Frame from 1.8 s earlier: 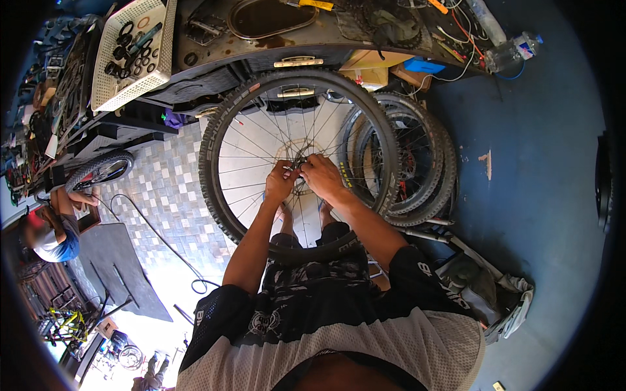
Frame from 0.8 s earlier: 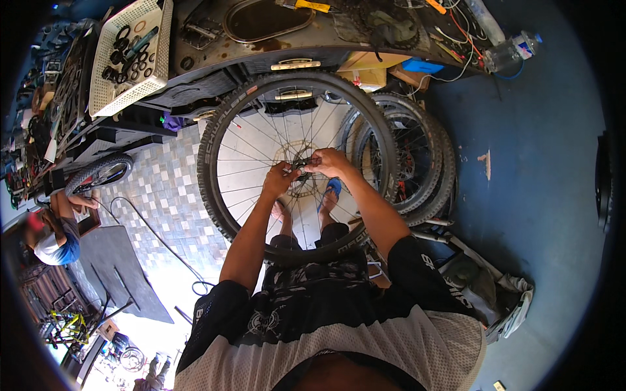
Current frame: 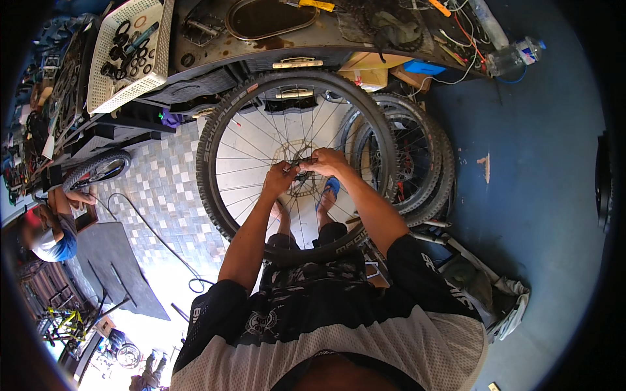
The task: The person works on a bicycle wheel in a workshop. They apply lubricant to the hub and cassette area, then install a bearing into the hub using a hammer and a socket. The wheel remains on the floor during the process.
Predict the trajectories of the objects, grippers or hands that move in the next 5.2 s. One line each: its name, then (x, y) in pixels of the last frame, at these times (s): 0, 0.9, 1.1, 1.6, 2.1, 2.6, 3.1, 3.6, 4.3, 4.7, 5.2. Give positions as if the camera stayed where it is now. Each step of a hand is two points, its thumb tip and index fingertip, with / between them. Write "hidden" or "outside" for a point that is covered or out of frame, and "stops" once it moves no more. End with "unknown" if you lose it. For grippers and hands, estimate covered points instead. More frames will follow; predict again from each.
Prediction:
bicycle wheel with knobby tire and disc rotor: (297, 167) (297, 168) (297, 167) (297, 168) (298, 167) (295, 167) (296, 166) (260, 181) (188, 224) (187, 233) (191, 220)
left hand: (300, 168)/(290, 171) (298, 159)/(290, 170) (305, 166)/(290, 173) (304, 166)/(291, 176) (305, 172)/(292, 170) (248, 215)/(229, 201) (287, 213)/(268, 178) (265, 217)/(245, 203) (188, 233)/(186, 233) (182, 245)/(183, 245) (187, 233)/(188, 234)
right hand: (299, 169)/(314, 160) (297, 173)/(316, 166) (299, 172)/(316, 167) (297, 170)/(319, 171) (298, 169)/(315, 162) (328, 198)/(336, 179) (314, 187)/(326, 181) (284, 196)/(289, 180) unknown

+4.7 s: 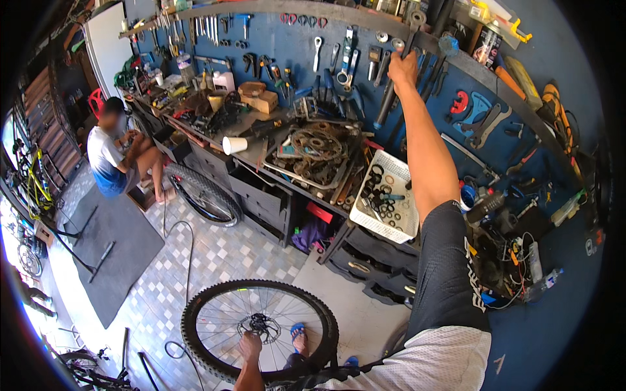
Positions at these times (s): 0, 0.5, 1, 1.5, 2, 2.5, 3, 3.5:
bicycle wheel with knobby tire and disc rotor: (259, 327) (276, 323) (308, 319) (328, 344) (373, 337) (378, 329) (373, 333) (373, 333)
hammer with long dark handle: (399, 74) (426, 101) (411, 310) (443, 366) (441, 375) (418, 378) (410, 374) (408, 371)
left hand: (254, 333)/(251, 333) (270, 330)/(268, 330) (303, 331)/(298, 327) (326, 359)/(321, 355) (361, 355)/(361, 349) (363, 346)/(365, 335) (384, 119)/(384, 111) (386, 85)/(383, 73)
right hand: (394, 49)/(401, 50) (419, 45)/(421, 51) (399, 301)/(402, 312) (440, 357)/(437, 363) (442, 364)/(439, 369) (420, 361)/(417, 367) (413, 360)/(409, 366) (413, 360)/(409, 367)

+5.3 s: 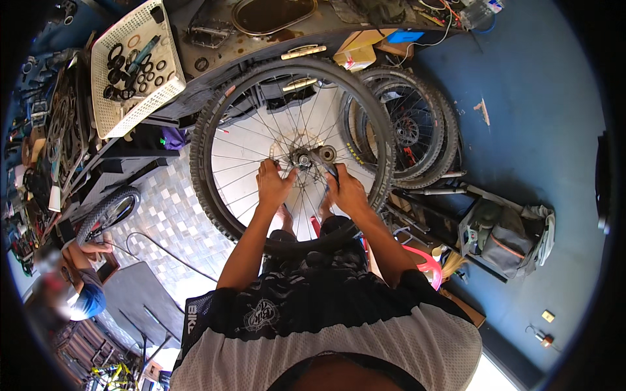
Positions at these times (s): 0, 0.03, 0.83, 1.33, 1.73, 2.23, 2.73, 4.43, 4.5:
hammer with long dark handle: (331, 169) (331, 169) (323, 158) (324, 165) (332, 162) (329, 173) (341, 170) (333, 167) (335, 167)
metal socket: (280, 166) (282, 166) (289, 156) (289, 158) (286, 159) (286, 158) (286, 157) (288, 162) (289, 162)
left hand: (290, 169)/(275, 167) (293, 168)/(277, 166) (303, 158)/(282, 161) (300, 162)/(284, 162) (297, 165)/(283, 162) stops
right hand: (329, 176)/(338, 171) (328, 175)/(337, 170) (320, 163)/(328, 157) (321, 168)/(331, 163) (325, 165)/(335, 159) (324, 173)/(333, 169) (330, 168)/(339, 163) stops

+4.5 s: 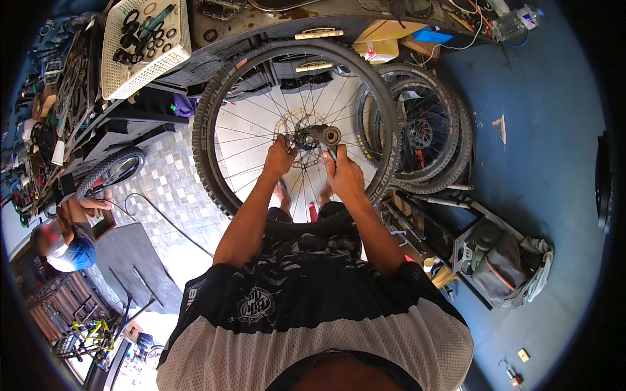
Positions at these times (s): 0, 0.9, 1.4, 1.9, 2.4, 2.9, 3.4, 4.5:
hammer with long dark handle: (335, 155) (373, 175) (371, 176) (367, 177) (367, 175) (369, 174) (362, 167) (351, 172)
metal socket: (291, 144) (310, 129) (311, 132) (311, 132) (301, 114) (309, 132) (311, 133) (303, 137)
left hand: (297, 152)/(285, 145) (308, 134)/(312, 128) (308, 137)/(314, 131) (307, 138)/(313, 133) (301, 119)/(305, 113) (307, 135)/(312, 129) (308, 137)/(315, 132) (304, 140)/(315, 134)
right hand: (326, 157)/(338, 151) (366, 173)/(374, 173) (362, 174)/(370, 173) (359, 176)/(368, 174) (360, 175)/(368, 174) (362, 176)/(369, 173) (354, 170)/(363, 168) (339, 169)/(351, 158)

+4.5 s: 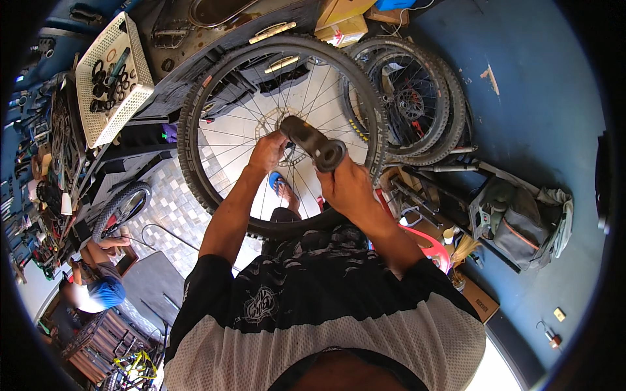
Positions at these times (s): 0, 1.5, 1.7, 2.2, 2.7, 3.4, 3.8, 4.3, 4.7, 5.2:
hammer with long dark handle: (330, 165) (324, 161) (321, 145) (337, 146) (336, 144) (313, 146) (333, 62) outside outside outside
metal socket: (285, 140) (285, 138) (288, 135) (285, 130) (289, 133) (288, 140) (269, 155) (256, 176) (239, 141) (218, 93)
left hand: (287, 142)/(295, 134) (282, 145)/(290, 136) (286, 139)/(291, 132) (284, 135)/(288, 128) (288, 136)/(293, 132) (289, 138)/(291, 135) (276, 155)/(274, 148) (263, 171)/(259, 162) (200, 63)/(203, 46) (198, 55)/(199, 44)
right hand: (316, 165)/(327, 150) (314, 159)/(323, 150) (317, 148)/(327, 144) (333, 150)/(341, 145) (332, 149)/(341, 145) (312, 153)/(322, 147) (327, 62)/(336, 48) outside outside (307, 130)/(295, 122)

